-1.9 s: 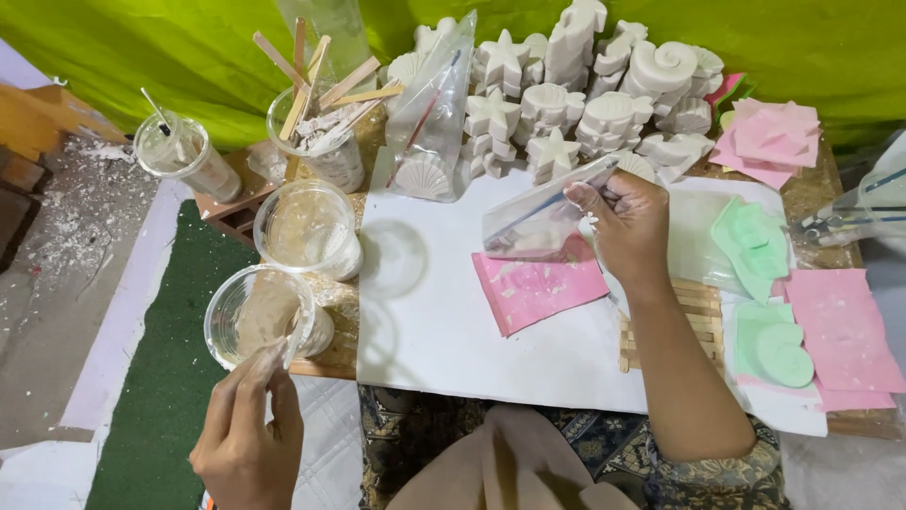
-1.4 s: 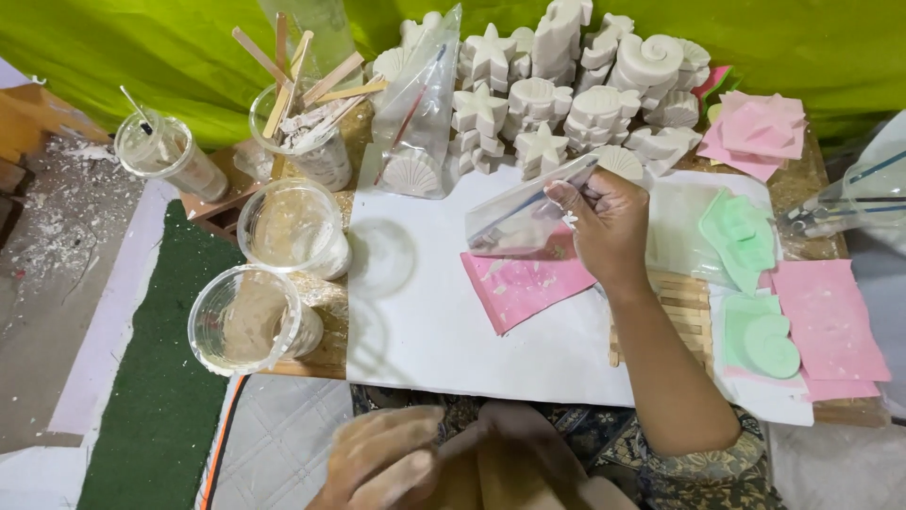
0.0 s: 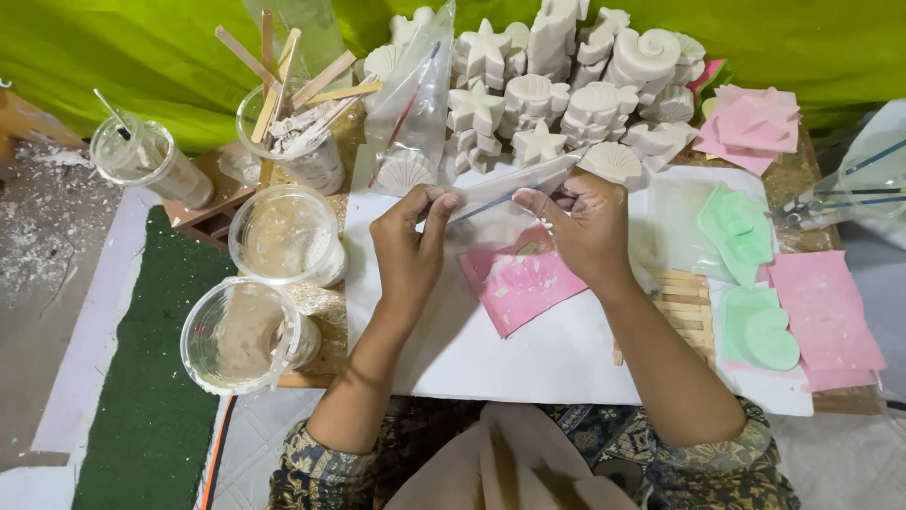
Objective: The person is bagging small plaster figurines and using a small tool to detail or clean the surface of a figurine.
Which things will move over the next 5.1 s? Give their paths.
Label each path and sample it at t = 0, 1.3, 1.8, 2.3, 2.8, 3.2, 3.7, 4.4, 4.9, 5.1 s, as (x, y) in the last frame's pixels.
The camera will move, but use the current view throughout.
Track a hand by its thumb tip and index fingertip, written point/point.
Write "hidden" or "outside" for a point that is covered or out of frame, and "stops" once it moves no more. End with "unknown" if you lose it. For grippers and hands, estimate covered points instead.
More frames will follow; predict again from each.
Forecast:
clear plastic bag with blue brush and figurine: (503, 205) (419, 161) (412, 151) (405, 144) stops
plaster-speckled pink paper sheet: (521, 283) (521, 283) (521, 283) (521, 283) (521, 283) (543, 266) stops
left hand: (453, 190)/(456, 210) (512, 293)/(495, 288) (440, 205)/(444, 194) (449, 222)/(436, 186) (448, 219)/(439, 183) (511, 239)/(503, 221) (525, 258)/(513, 233) (533, 245)/(529, 249) (530, 257)/(527, 255) (523, 257)/(520, 253)
right hand: (518, 190)/(531, 203) (427, 122)/(445, 139) (438, 114)/(454, 134) (439, 100)/(444, 88) (521, 75)/(523, 25) outside (709, 187)/(698, 180) (680, 221)/(667, 243) (695, 221)/(672, 234) (689, 242)/(668, 233)

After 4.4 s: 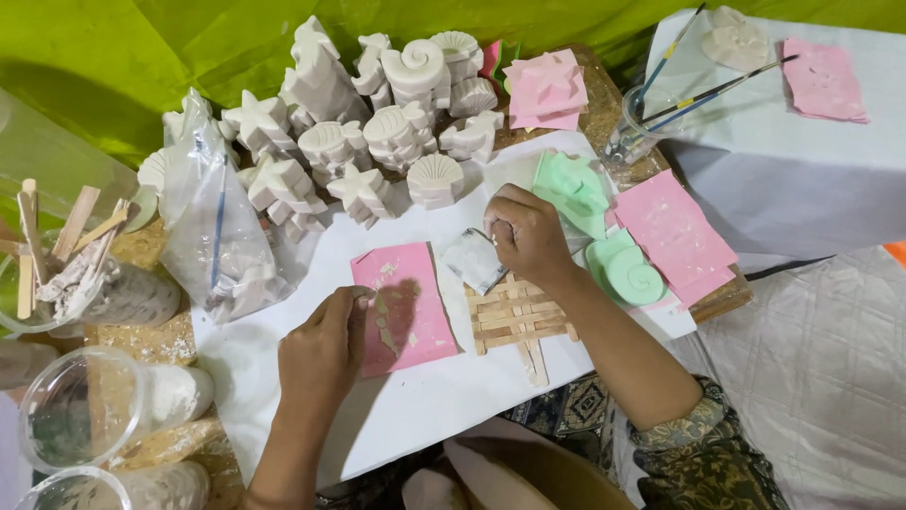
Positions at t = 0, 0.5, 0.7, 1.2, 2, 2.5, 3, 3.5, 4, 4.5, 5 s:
left hand: (361, 299)/(362, 303) (369, 308)/(367, 306) (368, 309)/(366, 305) (368, 308)/(365, 305) (372, 310)/(368, 309) (376, 308)/(372, 305) (372, 310)/(373, 307) (374, 311)/(374, 306) (374, 312)/(375, 308) (376, 312)/(375, 308) (434, 317)/(440, 304)
right hand: (498, 213)/(495, 238) (508, 208)/(493, 229) (517, 227)/(492, 228) (520, 226)/(502, 237) (510, 218)/(501, 235) (519, 232)/(492, 242) (503, 216)/(491, 244) (504, 212)/(500, 244) (498, 220)/(506, 254) (499, 228)/(500, 258) (495, 239)/(488, 243)

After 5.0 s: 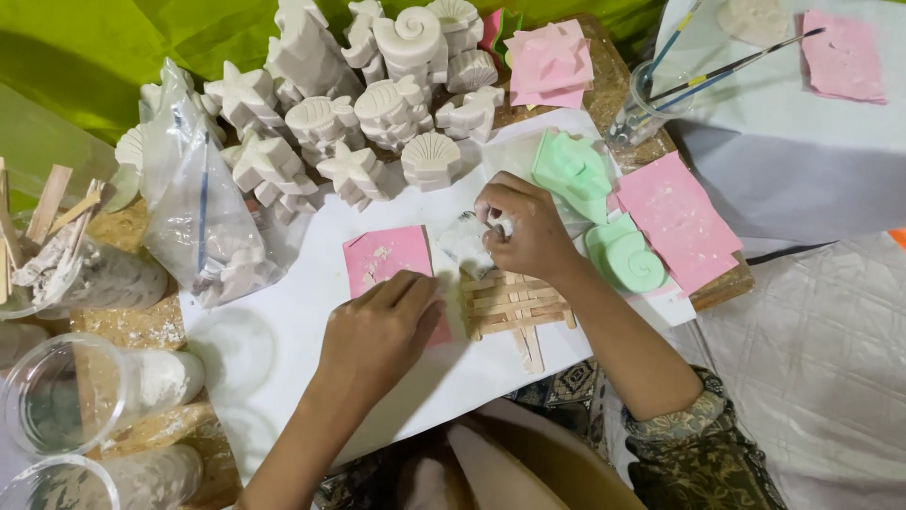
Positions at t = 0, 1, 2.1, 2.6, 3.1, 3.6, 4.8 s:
small folded gray sandpaper: (469, 244) (480, 246) (421, 272) (430, 245) (403, 229) (396, 224) (382, 217)
white spiral shell plaster figurine: (409, 31) (409, 31) (409, 31) (409, 31) (409, 31) (412, 35) (345, 199)
left hand: (429, 304)/(435, 292) (453, 271)/(447, 232) (380, 263)/(367, 253) (408, 258)/(403, 244) (377, 230)/(380, 226) (362, 252)/(376, 221) (328, 209)/(337, 213)
right hand: (494, 224)/(486, 228) (546, 156)/(532, 134) (422, 271)/(432, 265) (435, 266)/(444, 238) (435, 209)/(438, 181) (397, 68)/outside (354, 273)/(392, 156)

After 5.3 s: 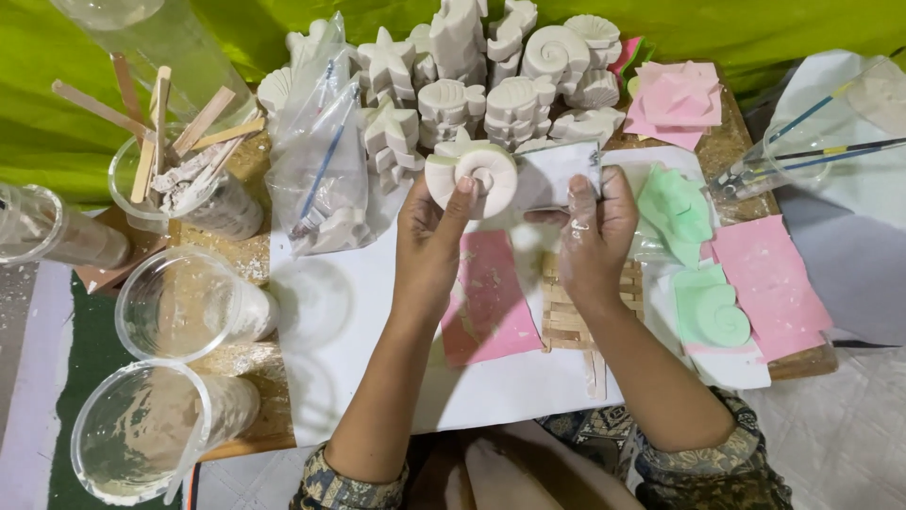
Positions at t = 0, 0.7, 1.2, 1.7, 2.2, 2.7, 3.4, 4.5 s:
small folded gray sandpaper: (559, 177) (544, 194) (544, 193) (525, 189) (531, 190) (534, 193) (524, 203) (514, 206)
white spiral shell plaster figurine: (473, 180) (480, 183) (491, 186) (492, 189) (495, 187) (482, 185) (469, 179) (468, 180)
left hand: (470, 174)/(476, 161) (479, 182)/(464, 175) (497, 191)/(468, 177) (499, 195)/(485, 177) (494, 192)/(484, 173) (477, 182)/(459, 172) (468, 180)/(445, 173) (473, 175)/(464, 168)
right hand: (583, 182)/(570, 188) (541, 196)/(533, 184) (543, 202)/(530, 183) (547, 201)/(529, 195) (543, 196)/(528, 189) (537, 193)/(521, 172) (515, 206)/(514, 178) (512, 211)/(505, 182)

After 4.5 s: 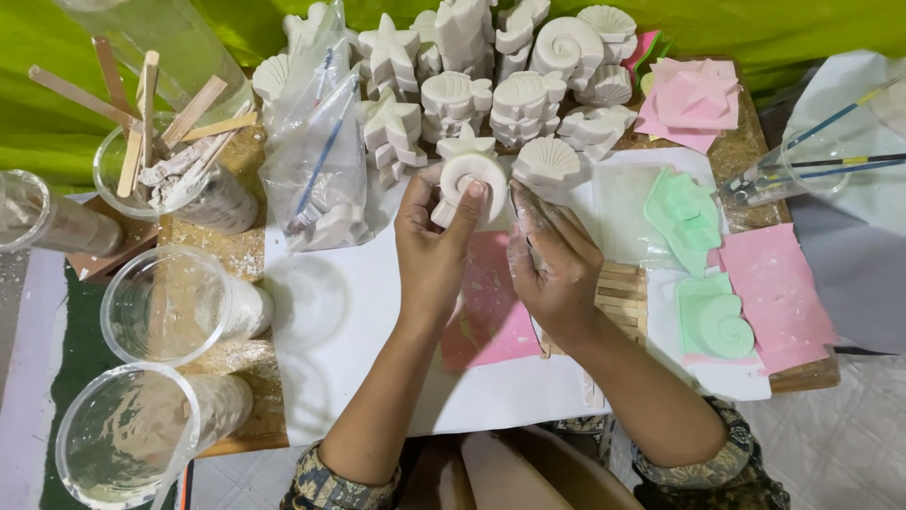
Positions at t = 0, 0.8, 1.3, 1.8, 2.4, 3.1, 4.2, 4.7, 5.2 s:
small folded gray sandpaper: (520, 215) (527, 213) (538, 207) (532, 209) (526, 213) (536, 209) (539, 200) (521, 215) (529, 222)
white spiral shell plaster figurine: (471, 187) (472, 190) (494, 211) (484, 202) (470, 192) (485, 198) (495, 205) (479, 198) (477, 198)
left hand: (477, 181)/(468, 172) (481, 192)/(458, 178) (511, 206)/(481, 186) (485, 196)/(464, 181) (468, 188)/(454, 161) (480, 194)/(462, 177) (487, 201)/(469, 196) (472, 194)/(457, 192) (471, 190)/(455, 188)
right hand: (517, 221)/(511, 191) (525, 219)/(519, 188) (538, 216)/(531, 187) (535, 216)/(523, 185) (528, 221)/(517, 191) (538, 217)/(528, 185) (534, 219)/(545, 180) (522, 229)/(519, 198) (529, 218)/(513, 202)

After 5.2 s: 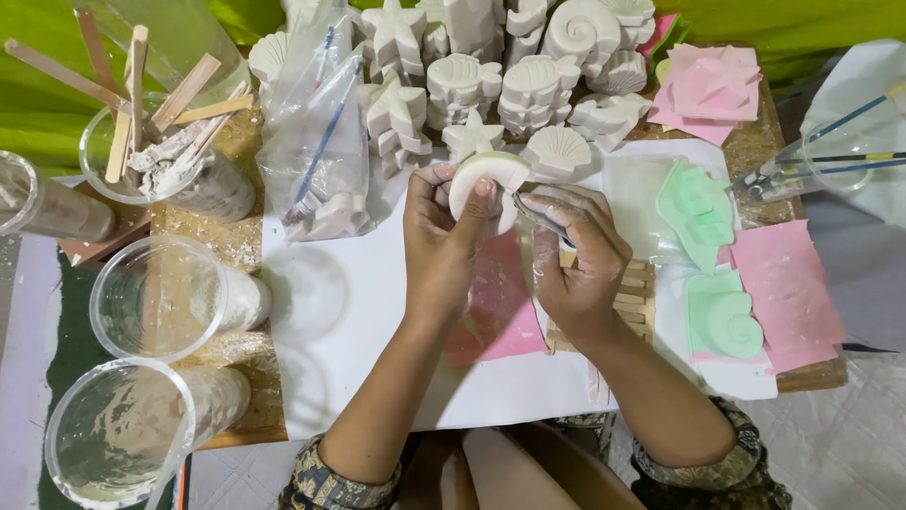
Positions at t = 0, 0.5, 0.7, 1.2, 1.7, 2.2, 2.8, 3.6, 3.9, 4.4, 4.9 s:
small folded gray sandpaper: (542, 217) (537, 196) (532, 203) (528, 208) (544, 199) (555, 195) (529, 207) (541, 206) (548, 201) (557, 198) (569, 197)
white spiral shell plaster figurine: (487, 190) (494, 189) (479, 182) (478, 183) (497, 191) (511, 191) (480, 178) (494, 192) (505, 197) (512, 193) (520, 195)
left hand: (482, 181)/(464, 179) (492, 184)/(472, 169) (473, 174)/(456, 165) (476, 175)/(464, 157) (490, 179)/(482, 173) (514, 187)/(496, 173) (486, 173)/(474, 174) (504, 187)/(492, 169) (516, 194)/(500, 178) (510, 190)/(496, 176) (520, 196)/(502, 177)
right hand: (542, 213)/(526, 195) (546, 210)/(531, 183) (534, 213)/(520, 185) (525, 217)/(520, 176) (537, 214)/(543, 168) (550, 212)/(558, 164) (527, 223)/(524, 179) (540, 217)/(539, 173) (549, 217)/(549, 165) (555, 215)/(555, 165) (566, 210)/(572, 158)

